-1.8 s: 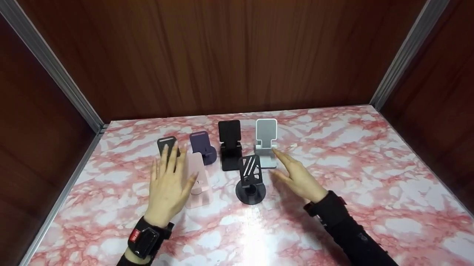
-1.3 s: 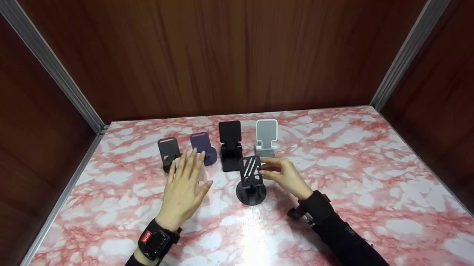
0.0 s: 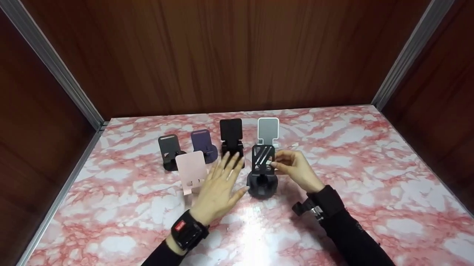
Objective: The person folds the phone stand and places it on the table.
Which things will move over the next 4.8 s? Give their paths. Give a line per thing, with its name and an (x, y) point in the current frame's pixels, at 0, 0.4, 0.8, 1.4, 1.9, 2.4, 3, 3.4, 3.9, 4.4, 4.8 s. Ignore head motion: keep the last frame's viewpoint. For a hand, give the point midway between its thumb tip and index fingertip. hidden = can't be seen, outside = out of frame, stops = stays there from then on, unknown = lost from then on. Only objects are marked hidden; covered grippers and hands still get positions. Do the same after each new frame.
black slotted phone stand with round base: (262, 171) (268, 166) (271, 162) (270, 161) (267, 162) (266, 162) (263, 160) (262, 162) stops
left hand: (248, 170) (255, 166) (258, 161) (260, 167) (261, 172) (258, 168) (253, 164) (252, 162) (251, 159) stops
right hand: (274, 160) (280, 155) (285, 153) (284, 154) (281, 154) (281, 156) (280, 158) (278, 161) (279, 164) (278, 166) (279, 168)

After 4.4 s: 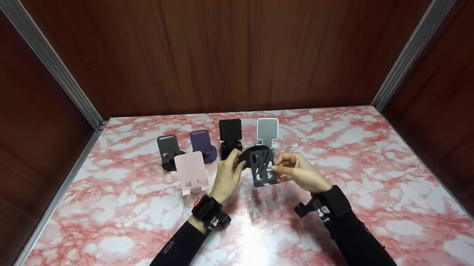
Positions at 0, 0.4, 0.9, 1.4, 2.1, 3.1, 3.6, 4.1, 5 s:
left hand: (249, 157) (250, 157) (252, 158) (253, 160) (254, 163) (257, 157) (261, 161) stops
right hand: (277, 167) (278, 169) (280, 168) (279, 167) (277, 165) (277, 157) (276, 161) stops

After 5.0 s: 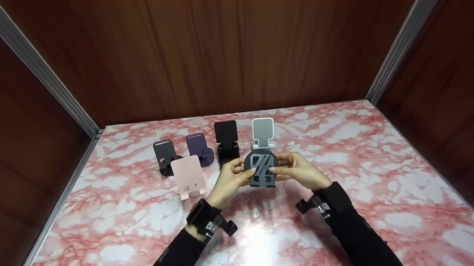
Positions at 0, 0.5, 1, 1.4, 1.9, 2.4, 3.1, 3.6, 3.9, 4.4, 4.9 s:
black slotted phone stand with round base: (261, 167) (262, 168) (262, 167) (267, 161) (277, 155) (298, 150) (310, 150) stops
right hand: (272, 164) (271, 165) (272, 163) (276, 157) (288, 149) (309, 144) (321, 141) (320, 142) (320, 142) (319, 145) (321, 147)

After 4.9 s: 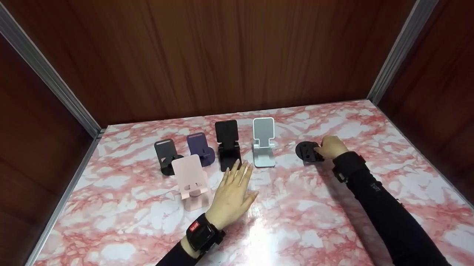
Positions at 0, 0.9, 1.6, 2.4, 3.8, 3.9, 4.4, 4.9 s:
pink phone stand: (191, 181) (191, 181) (191, 181) (192, 180) (240, 165) (242, 166) (248, 166) (249, 166)
left hand: (258, 176) (197, 156) (179, 162) (184, 170) (233, 149) (236, 149) (241, 153) (240, 158)
right hand: (321, 146) (307, 144) (295, 156) unknown

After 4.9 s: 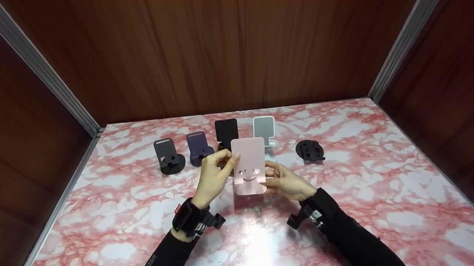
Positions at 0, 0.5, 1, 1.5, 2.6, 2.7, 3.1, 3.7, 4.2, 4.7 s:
pink phone stand: (249, 166) (250, 166) (251, 164) (254, 164) (254, 165) (255, 163) (257, 158) (256, 161) stops
left hand: (240, 158) (241, 159) (243, 160) (245, 163) (245, 158) (244, 154) (247, 158) (249, 161) stops
right hand: (263, 170) (264, 169) (266, 164) (271, 160) stops

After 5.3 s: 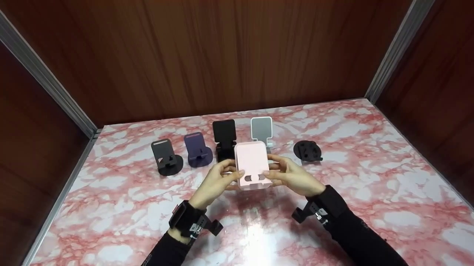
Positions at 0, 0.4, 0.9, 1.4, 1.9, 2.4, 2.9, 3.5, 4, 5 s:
pink phone stand: (253, 166) (252, 165) (254, 165) (258, 165) (266, 167) (283, 165) (312, 150) (337, 144) (339, 148) (339, 149)
left hand: (247, 167) (247, 168) (248, 167) (244, 159) (236, 163) (225, 169) (215, 173) unknown
right hand: (266, 162) (265, 163) (266, 162) (271, 161) (278, 162) (297, 159) (326, 146) (351, 139) stops

